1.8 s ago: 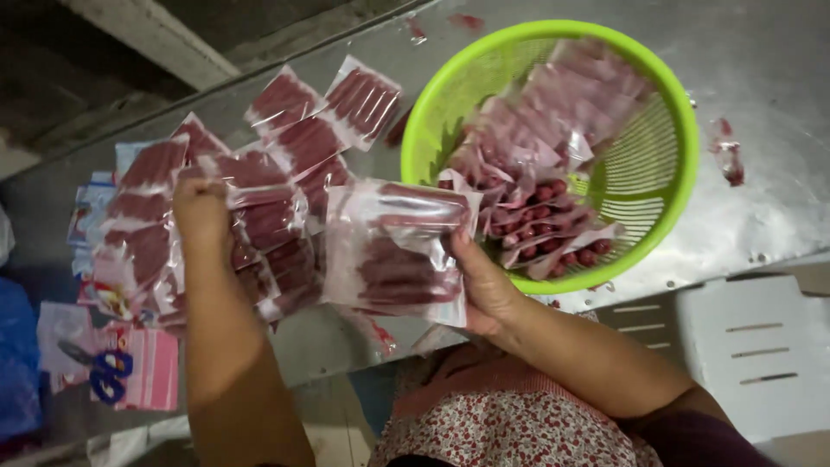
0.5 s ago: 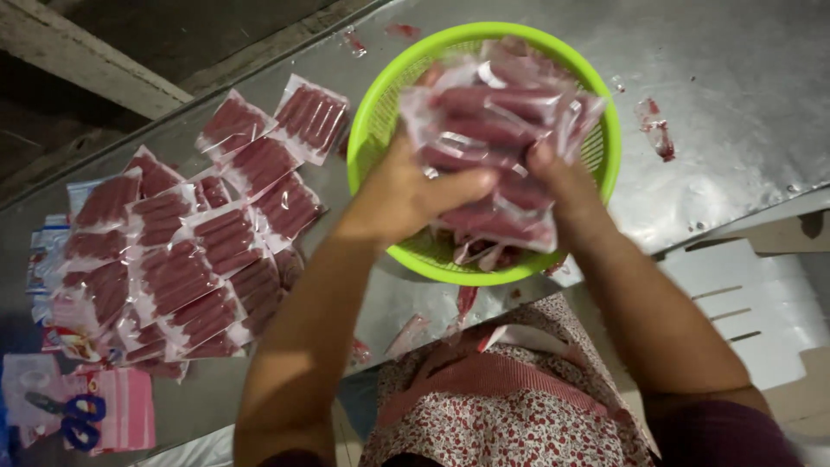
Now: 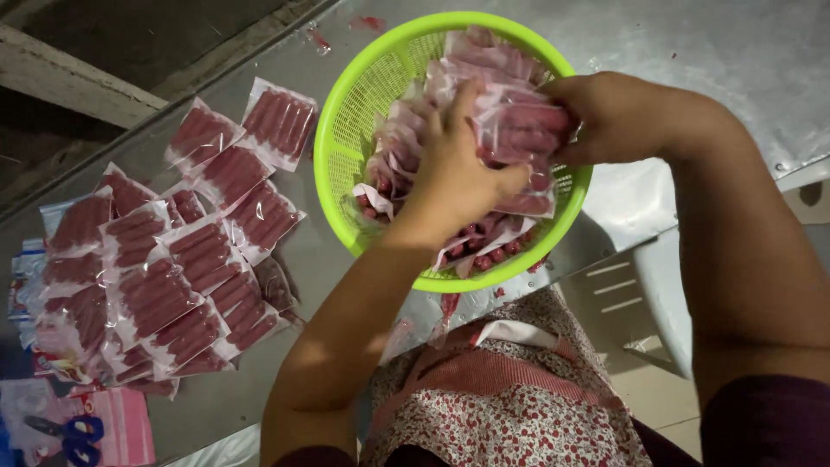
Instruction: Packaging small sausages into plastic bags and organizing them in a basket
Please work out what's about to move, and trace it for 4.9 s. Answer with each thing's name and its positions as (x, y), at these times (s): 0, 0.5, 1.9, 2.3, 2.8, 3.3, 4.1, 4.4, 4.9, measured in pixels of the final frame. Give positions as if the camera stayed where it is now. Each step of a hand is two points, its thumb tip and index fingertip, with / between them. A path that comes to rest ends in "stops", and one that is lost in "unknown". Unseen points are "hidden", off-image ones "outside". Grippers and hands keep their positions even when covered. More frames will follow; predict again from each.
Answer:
stack of bagged sausages: (516, 145) (538, 148) (498, 177) stops
clear bag of sausages: (153, 296) (153, 296) (159, 289) (155, 301) (268, 316) (300, 304) hidden hidden hidden
clear bag of sausages: (185, 337) (185, 337) (185, 337) (185, 337) (185, 337) (175, 330) (328, 312) (326, 319) (312, 319)
clear bag of sausages: (205, 256) (205, 256) (205, 256) (205, 256) (205, 256) (205, 256) (205, 256) (210, 260) (193, 302)
left hand: (530, 173)/(475, 79) (558, 195)/(519, 103) (162, 314)/(130, 324) (143, 305)/(142, 317) (191, 352)/(189, 351) (161, 337)/(164, 342) (210, 269)/(210, 283) (205, 278)/(205, 286) (167, 310)/(186, 314)
right hand: (566, 161)/(548, 135) (580, 146)/(545, 131) (464, 337)/(439, 310) (299, 320)/(294, 307) (285, 269)/(273, 281) (323, 256)/(301, 262) (330, 291)/(320, 276) (340, 264)/(323, 284) (340, 265)/(305, 278)

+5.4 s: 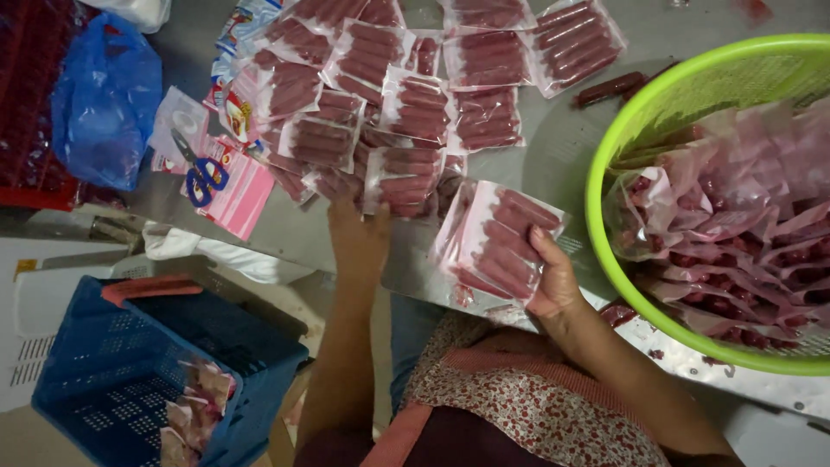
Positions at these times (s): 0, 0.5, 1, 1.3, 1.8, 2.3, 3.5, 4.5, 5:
clear bag of sausages: (508, 243) (522, 253) (522, 259) (549, 263) (550, 254) (544, 244) hidden hidden hidden
clear bag of sausages: (405, 182) (410, 187) (463, 227) (466, 249) (503, 251) (481, 234) hidden hidden hidden
clear bag of sausages: hidden hidden (421, 178) (421, 178) (421, 178) (426, 174) (478, 246) hidden hidden
left hand: (388, 203)/(360, 195) (390, 190)/(381, 202) (489, 261)/(479, 272) (449, 258)/(439, 248) (478, 206)/(520, 216) (406, 201)/(396, 203) (464, 311)/(421, 234) outside outside
right hand: (534, 228)/(504, 215) (553, 232)/(517, 222) (551, 228)/(516, 209) (548, 222)/(511, 208) (550, 204)/(516, 208) (549, 195)/(505, 187) (502, 256)/(483, 239) outside outside

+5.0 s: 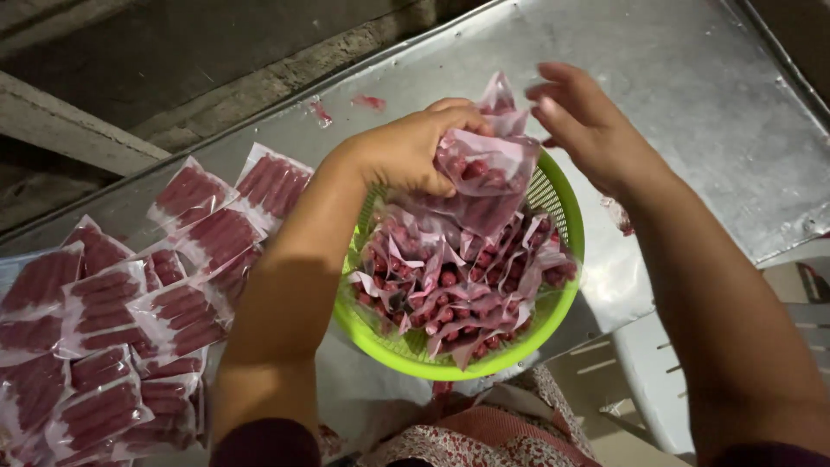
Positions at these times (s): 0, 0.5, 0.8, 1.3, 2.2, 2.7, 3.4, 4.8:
clear bag of sausages: (218, 239) (218, 239) (218, 239) (218, 239) (218, 239) (200, 284) (337, 397) hidden
clear bag of sausages: (189, 195) (189, 195) (189, 195) (189, 195) (189, 195) (189, 195) (227, 235) (336, 416)
left hand: (449, 200)/(491, 141) (440, 194)/(443, 93) (463, 231)/(433, 133) (445, 222)/(477, 154) (178, 242)/(175, 209) (175, 290)/(191, 289) (218, 289)/(204, 272) (208, 290)/(201, 281)
right hand: (539, 110)/(538, 75) (530, 110)/(534, 133) (506, 117)/(487, 109) (476, 145)/(461, 109) (351, 425)/(336, 423) (348, 335)/(306, 375) (335, 362)/(314, 373) (342, 375)/(320, 386)

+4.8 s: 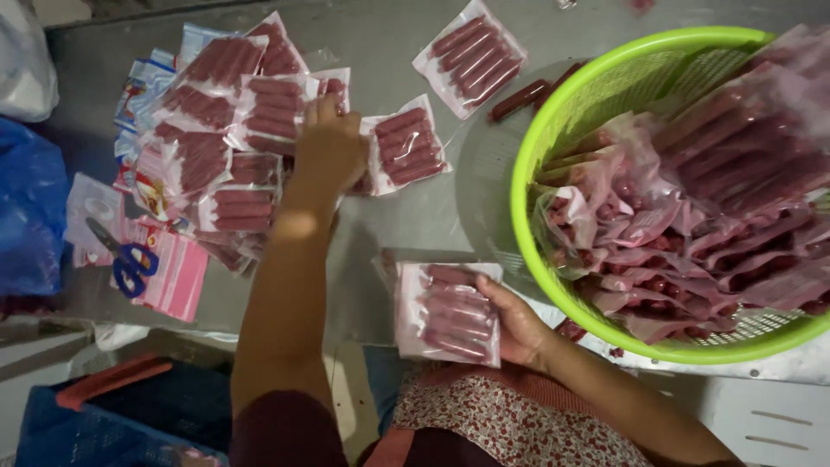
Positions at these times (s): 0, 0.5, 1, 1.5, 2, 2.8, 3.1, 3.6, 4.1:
clear bag of sausages: (449, 313) (457, 297) hidden hidden hidden hidden hidden hidden hidden
clear bag of sausages: (405, 145) (403, 130) (468, 305) (461, 318) (465, 305) hidden hidden hidden hidden
clear bag of sausages: (471, 58) (471, 58) (471, 58) (477, 74) (450, 69) (456, 309) (458, 317) (456, 310) hidden
clear bag of sausages: (339, 159) (339, 159) (339, 159) (339, 159) (339, 159) (339, 159) (338, 167) (344, 167) (455, 300)
left hand: (362, 138)/(357, 126) (364, 124)/(369, 129) (428, 259)/(432, 251) (447, 73)/(441, 89) (420, 51)/(418, 48) (363, 202)/(364, 196) (307, 154)/(285, 152) (318, 161)/(312, 161) (415, 272)/(405, 267)
right hand: (478, 279)/(437, 278) (509, 263)/(450, 272) (531, 268)/(455, 267) (500, 290)/(451, 291) (515, 281)/(460, 288) (511, 284)/(453, 260) (527, 295)/(450, 286) (535, 276)/(445, 268) (525, 284)/(448, 264)

